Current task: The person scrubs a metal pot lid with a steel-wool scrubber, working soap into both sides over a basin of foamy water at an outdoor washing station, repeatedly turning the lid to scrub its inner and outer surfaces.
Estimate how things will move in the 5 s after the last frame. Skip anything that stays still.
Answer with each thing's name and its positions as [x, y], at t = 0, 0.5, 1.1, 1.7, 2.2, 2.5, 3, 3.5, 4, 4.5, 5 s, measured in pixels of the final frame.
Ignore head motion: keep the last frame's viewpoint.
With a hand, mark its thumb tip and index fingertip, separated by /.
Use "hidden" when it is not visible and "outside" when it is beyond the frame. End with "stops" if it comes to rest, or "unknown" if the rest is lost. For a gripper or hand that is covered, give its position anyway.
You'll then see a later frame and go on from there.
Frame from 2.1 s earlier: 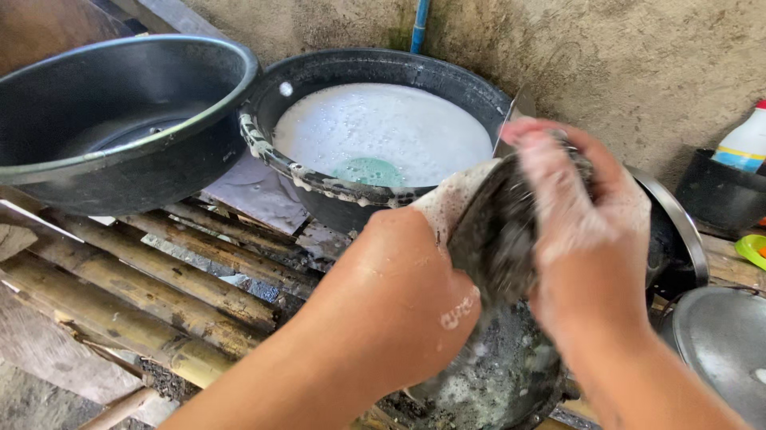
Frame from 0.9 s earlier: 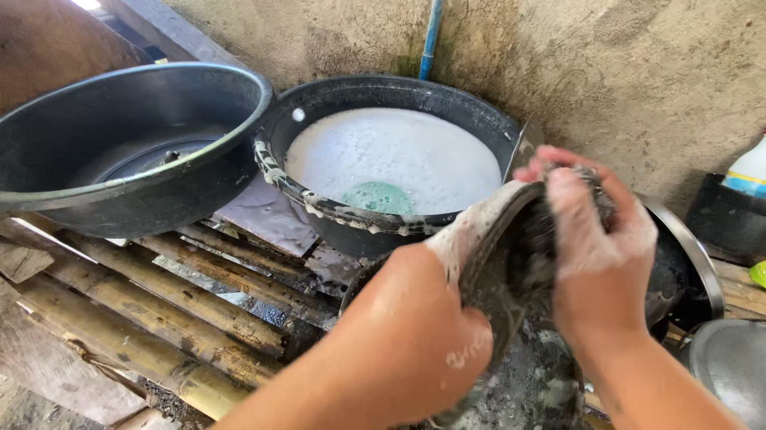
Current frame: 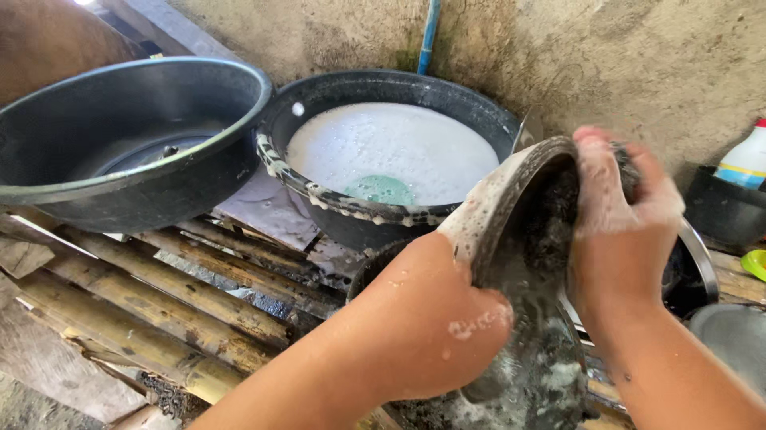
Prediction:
round metal pot lid: [523, 269] [510, 270] [495, 270] [485, 271] [411, 243] [377, 265] [352, 261] [442, 272] [484, 267] [481, 259] [440, 229]
steel-wool scrubber: [572, 209] [552, 199] [538, 200] [528, 196] [548, 249] [477, 304] [489, 355] [529, 234] [513, 204] [492, 181] [448, 231]
left hand: [490, 306]/[499, 258] [506, 289]/[531, 213] [463, 291]/[486, 240] [459, 294]/[496, 187] [375, 269]/[377, 168] [338, 291]/[350, 204] [314, 287]/[321, 193] [408, 290]/[406, 192] [476, 279]/[478, 170] [458, 266]/[465, 161] [416, 247]/[420, 163]
right hand: [573, 131]/[563, 139] [558, 145]/[548, 145] [562, 166]/[535, 155] [511, 129]/[506, 123] [534, 205]/[556, 192] [465, 327]/[482, 298] [493, 383]/[495, 343] [545, 221]/[528, 212] [471, 209]/[498, 173] [465, 187]/[496, 156] [436, 236]/[440, 200]

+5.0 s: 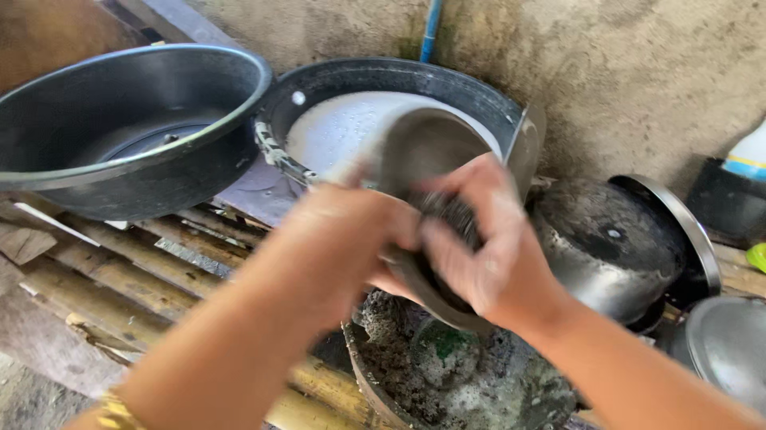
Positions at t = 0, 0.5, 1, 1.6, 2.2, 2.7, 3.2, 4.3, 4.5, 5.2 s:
round metal pot lid: [440, 215] [426, 201] [470, 253] [454, 236] [453, 280] [464, 230] [460, 221] [460, 237] [481, 236] [488, 235]
steel-wool scrubber: [449, 217] [443, 224] [501, 143] [508, 126] [467, 169] [495, 134] [517, 162] [520, 149] [540, 175] [537, 159]
left hand: [416, 231]/[423, 149] [381, 220]/[404, 138] [434, 268]/[465, 174] [421, 256]/[459, 164] [426, 249]/[435, 245] [438, 212]/[442, 215] [456, 211]/[480, 150] [437, 238]/[451, 204] [457, 252]/[470, 135] [467, 246]/[493, 172]
right hand: [437, 221]/[442, 186] [452, 239]/[451, 205] [467, 123]/[483, 97] [466, 90]/[492, 83] [443, 164]/[471, 134] [469, 112]/[493, 98] [502, 95]/[512, 99] [504, 128]/[505, 117] [537, 104]/[528, 105] [519, 105]/[526, 103]

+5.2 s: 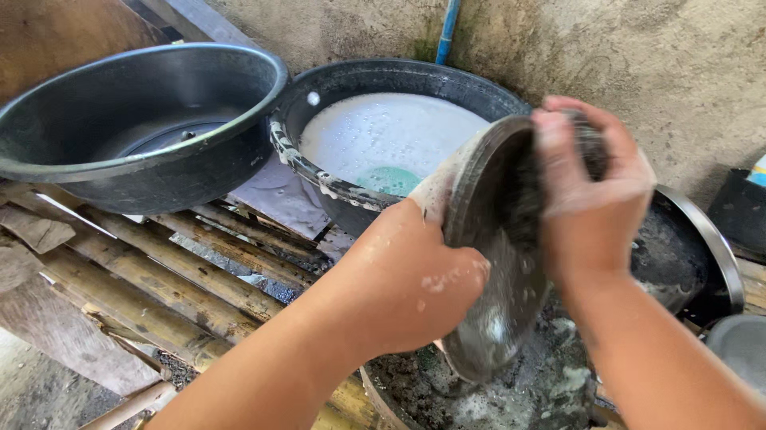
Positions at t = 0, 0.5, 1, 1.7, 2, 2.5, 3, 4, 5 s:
round metal pot lid: [498, 247] [496, 245] [497, 250] [494, 242] [493, 249] [485, 255] [487, 259] [486, 259] [474, 261]
steel-wool scrubber: [551, 170] [552, 186] [539, 171] [543, 192] [550, 152] [529, 139] [536, 188] [526, 176] [527, 160]
left hand: [477, 259]/[504, 181] [494, 258]/[515, 141] [476, 274]/[496, 225] [465, 266]/[481, 188] [476, 261]/[519, 164] [461, 252]/[496, 186] [467, 254]/[505, 178] [474, 277]/[510, 170] [451, 268]/[498, 175]
right hand: [534, 113]/[539, 111] [591, 118]/[573, 126] [540, 94]/[547, 104] [539, 94]/[536, 114] [549, 132]/[545, 129] [499, 107]/[504, 106] [539, 117]/[523, 120] [519, 117]/[517, 126] [508, 122]/[498, 122]

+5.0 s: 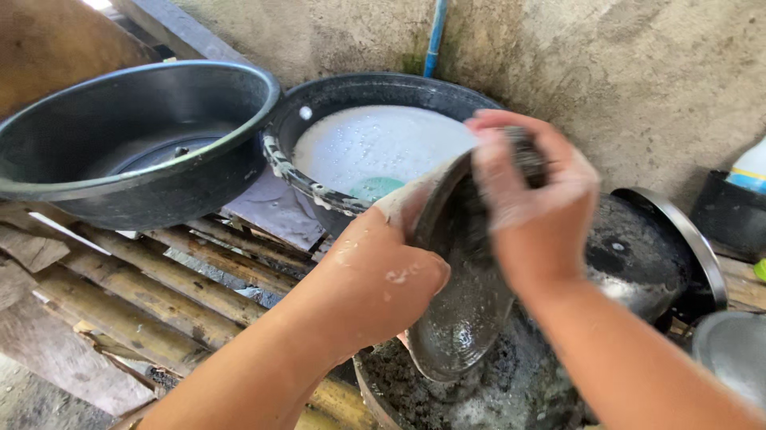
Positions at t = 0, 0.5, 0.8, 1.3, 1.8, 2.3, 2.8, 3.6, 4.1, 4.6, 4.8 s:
round metal pot lid: [462, 265] [471, 233] [452, 279] [445, 275] [406, 237] [380, 240] [390, 212] [385, 220] [398, 240] stops
steel-wool scrubber: [509, 167] [534, 177] [475, 177] [487, 176] [453, 238] [502, 235] [486, 339] [563, 278] [436, 200] [430, 166] [424, 151]
left hand: [440, 272]/[482, 182] [443, 269]/[488, 158] [430, 275]/[450, 187] [420, 270]/[452, 188] [378, 188]/[400, 169] [350, 179]/[378, 172] [348, 179]/[363, 164] [339, 212]/[355, 173] [367, 232]/[412, 168] [365, 233]/[417, 187] [371, 228]/[416, 201]
right hand: [488, 131]/[480, 131] [532, 124]/[530, 122] [455, 171]/[460, 161] [450, 155]/[487, 160] [425, 240]/[453, 207] [495, 228]/[522, 214] [459, 347]/[472, 326] [582, 234]/[556, 232] [416, 186]/[448, 170] [413, 150]/[439, 128] [414, 123]/[445, 110]

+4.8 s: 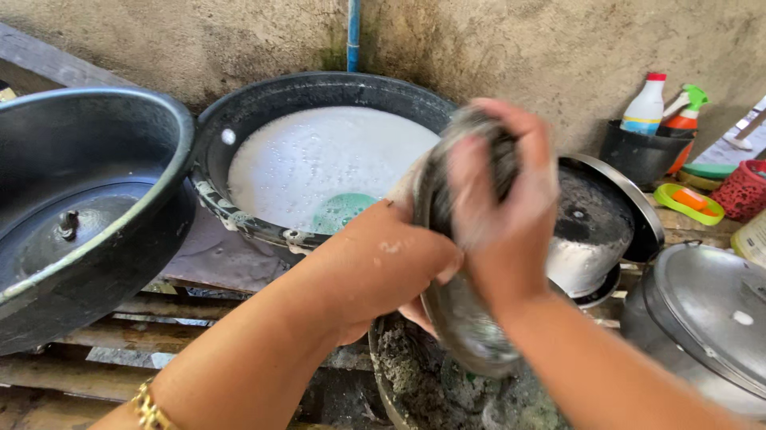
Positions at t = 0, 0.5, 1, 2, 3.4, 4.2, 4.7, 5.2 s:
round metal pot lid: [467, 260] [487, 252] [495, 254] [598, 299] [568, 247] [545, 271] [550, 283] [529, 242]
steel-wool scrubber: [481, 161] [508, 152] [519, 156] [570, 178] [571, 175] [533, 164] [550, 183] [536, 169]
left hand: [449, 261]/[462, 214] [459, 241]/[474, 164] [486, 253]/[471, 213] [586, 295]/[547, 181] [563, 263]/[556, 159] [530, 273]/[521, 183] [538, 296]/[510, 220] [523, 267]/[509, 148]
right hand: [474, 133]/[491, 111] [496, 162]/[516, 135] [494, 136]/[502, 130] [566, 177]/[555, 163] [569, 126]/[554, 130] [519, 162]/[513, 153] [524, 180]/[523, 159] [524, 109]/[521, 112]

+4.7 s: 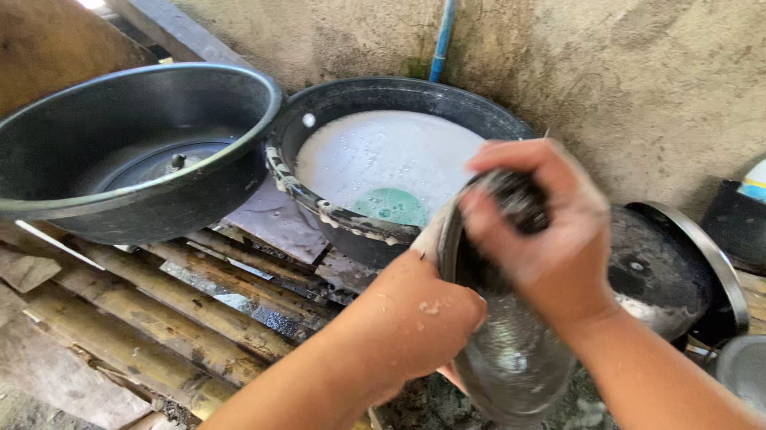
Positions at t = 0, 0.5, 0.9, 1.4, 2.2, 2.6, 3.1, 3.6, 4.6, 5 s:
round metal pot lid: [503, 305] [473, 252] [473, 278] [482, 289] [464, 310] [439, 239] [445, 238] [467, 284] [473, 297] [484, 260]
steel-wool scrubber: [512, 203] [527, 194] [493, 169] [499, 176] [437, 210] [464, 275] [465, 279] [482, 226] [524, 169] [559, 196]
left hand: [478, 309]/[489, 238] [455, 272]/[478, 163] [439, 277]/[465, 198] [461, 295]/[463, 184] [424, 288]/[433, 246] [402, 198]/[404, 187] [401, 181]/[401, 180] [450, 223]/[458, 199] [456, 281]/[502, 207] [456, 282]/[497, 193]
right hand: [483, 194]/[494, 176] [517, 132]/[524, 136] [461, 161]/[474, 151] [471, 166]/[482, 150] [425, 213]/[438, 178] [453, 278]/[479, 240] [453, 278]/[467, 247] [452, 208]/[482, 180] [515, 120]/[509, 122] [590, 123]/[589, 125]

